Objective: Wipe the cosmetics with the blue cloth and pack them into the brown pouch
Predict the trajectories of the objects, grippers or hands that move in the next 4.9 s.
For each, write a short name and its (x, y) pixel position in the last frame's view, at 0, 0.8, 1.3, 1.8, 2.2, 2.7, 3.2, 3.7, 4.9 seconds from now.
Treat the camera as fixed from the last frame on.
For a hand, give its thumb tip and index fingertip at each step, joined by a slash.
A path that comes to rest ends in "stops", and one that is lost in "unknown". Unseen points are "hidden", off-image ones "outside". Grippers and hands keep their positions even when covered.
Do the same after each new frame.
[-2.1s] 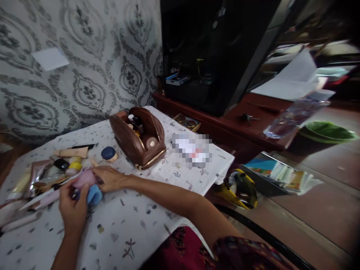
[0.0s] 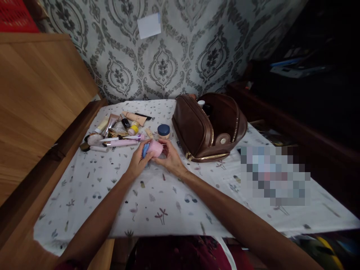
blue cloth: (146, 150) (143, 157) (147, 155) (149, 153) (142, 156) (138, 167) (139, 164) (141, 161) (138, 164)
pink jar: (156, 149) (150, 153) (155, 153) (156, 156) (149, 154) (144, 160) (153, 149) (152, 150) (143, 166)
left hand: (153, 151)/(151, 141) (138, 142)/(145, 145) (146, 145)/(150, 144) (153, 149)/(155, 145) (147, 147)/(147, 144) (144, 145)/(146, 145) unknown
right hand: (150, 159)/(156, 141) (147, 164)/(150, 147) (147, 162)/(153, 148) (149, 163)/(151, 149) (147, 164)/(150, 147) (148, 168)/(144, 153) (150, 158)/(155, 144) (150, 158)/(154, 146) (143, 183)/(139, 158)

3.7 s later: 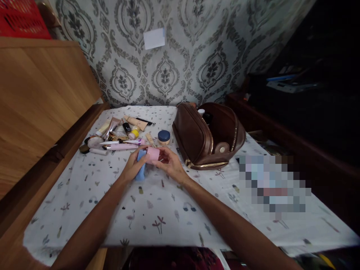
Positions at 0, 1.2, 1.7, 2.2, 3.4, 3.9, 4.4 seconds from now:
blue cloth: (141, 166) (137, 169) (164, 160) (196, 149) (198, 152) (198, 152) hidden
pink jar: (152, 155) (142, 171) (162, 159) (252, 116) hidden hidden hidden
left hand: (151, 154)/(150, 151) (146, 148)/(142, 152) unknown
right hand: (150, 163)/(154, 151) (141, 189)/(139, 162) (159, 178)/(163, 146) (253, 123)/(246, 106) unknown

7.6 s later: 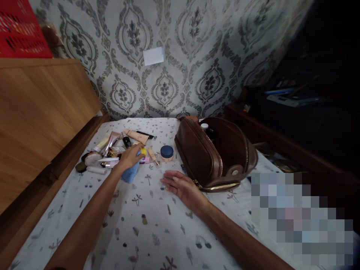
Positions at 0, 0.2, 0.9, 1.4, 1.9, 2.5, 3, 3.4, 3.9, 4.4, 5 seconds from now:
blue cloth: (130, 173) (129, 172) (154, 167) (157, 170) (153, 167) (152, 172) (158, 179) (162, 174) (167, 183) (154, 186) (157, 188)
small jar with yellow lid: (143, 151) (144, 152) (146, 153) hidden hidden (159, 157) (176, 174) (169, 182) (168, 182) (167, 182) (170, 179)
left hand: (142, 154)/(143, 148) (141, 157)/(143, 147) (154, 168)/(158, 158) (168, 157)/(163, 145) (160, 148)/(157, 140) (158, 160)/(156, 150) (160, 182)/(158, 177) (162, 179)/(165, 167) (169, 182)/(168, 176) (157, 173)/(160, 166) (165, 178)/(163, 169)
right hand: (174, 177)/(168, 173) (174, 176)/(169, 172) (176, 176)/(171, 173) (177, 176)/(173, 174) (178, 175)/(174, 174) (177, 173)/(170, 168) (172, 179)/(172, 169) (166, 192)/(166, 166) (163, 194)/(167, 179) (162, 192)/(167, 176) (167, 185)/(169, 176)

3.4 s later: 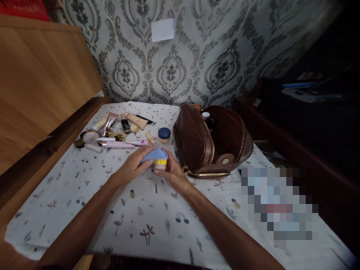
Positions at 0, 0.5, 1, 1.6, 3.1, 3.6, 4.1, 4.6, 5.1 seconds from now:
blue cloth: (154, 155) (157, 163) (145, 166) (147, 167) (144, 184) (146, 182) (193, 194) hidden hidden
small jar with yellow lid: (160, 164) (159, 163) (158, 163) (161, 161) (161, 160) (163, 158) (207, 139) (233, 141) (222, 150)
left hand: (153, 160)/(158, 149) (159, 163)/(159, 157) (149, 154)/(153, 148) (155, 158)/(156, 151) (157, 169)/(151, 167) (159, 158)/(154, 166) (208, 175)/(211, 167) (201, 180)/(219, 171) (202, 180)/(223, 172)
right hand: (155, 171)/(159, 150) (153, 173)/(159, 161) (151, 171)/(159, 158) (157, 165)/(161, 158) (157, 169)/(161, 152) (162, 165)/(164, 151) (208, 151)/(215, 128) (232, 148)/(232, 132) (217, 153)/(216, 154)

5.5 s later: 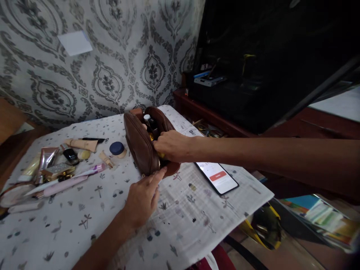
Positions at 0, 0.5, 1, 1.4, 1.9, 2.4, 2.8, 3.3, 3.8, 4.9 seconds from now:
blue cloth: hidden (147, 174) (149, 175) (150, 175) (151, 177) (152, 178) (152, 178) (153, 176) hidden (80, 180)
small jar with yellow lid: (161, 154) (160, 144) (161, 147) (162, 150) (162, 154) stops
left hand: (154, 186)/(166, 168) (142, 179)/(156, 165) (145, 181)/(159, 167) (147, 180)/(160, 166) (145, 180)/(160, 167) (146, 182)/(162, 168) (146, 183)/(162, 168) (147, 183)/(162, 168) (137, 185)/(149, 164) (78, 158)/(71, 154)
right hand: (161, 152)/(160, 151) (163, 148)/(160, 141) (161, 156)/(157, 153) (158, 154)/(157, 152) (182, 153)/(182, 158) (177, 166)/(177, 166) (180, 168)/(174, 166) (180, 170)/(170, 166) (172, 166)/(168, 167) (101, 212)/(104, 214)

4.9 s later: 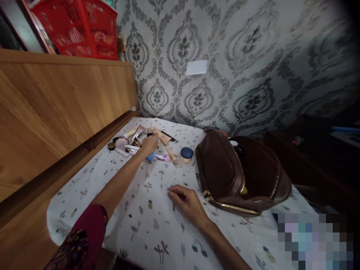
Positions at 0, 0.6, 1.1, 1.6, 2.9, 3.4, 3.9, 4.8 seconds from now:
blue cloth: (150, 157) (118, 155) (127, 161) (130, 163) (107, 153) (118, 136) (121, 144) (170, 194)
round pink compact: (121, 143) (124, 145) (128, 149) (154, 169) stops
small dark jar with olive-gold lid: (115, 140) (115, 140) (115, 140) (115, 140) (115, 140) (122, 139) (129, 139) (182, 186)
left hand: (158, 142)/(155, 136) (123, 148)/(123, 144) (128, 152)/(128, 145) (131, 147)/(135, 144) (127, 149)/(131, 147) (118, 139)/(116, 135) (130, 142)/(127, 136) (181, 174)/(181, 173)
right hand: (169, 191)/(166, 194) (170, 191)/(166, 194) (169, 192)/(166, 194) (169, 192)/(166, 194) (169, 192)/(166, 195) (169, 191)/(166, 194) (169, 191)/(166, 193) (172, 194)/(176, 177)

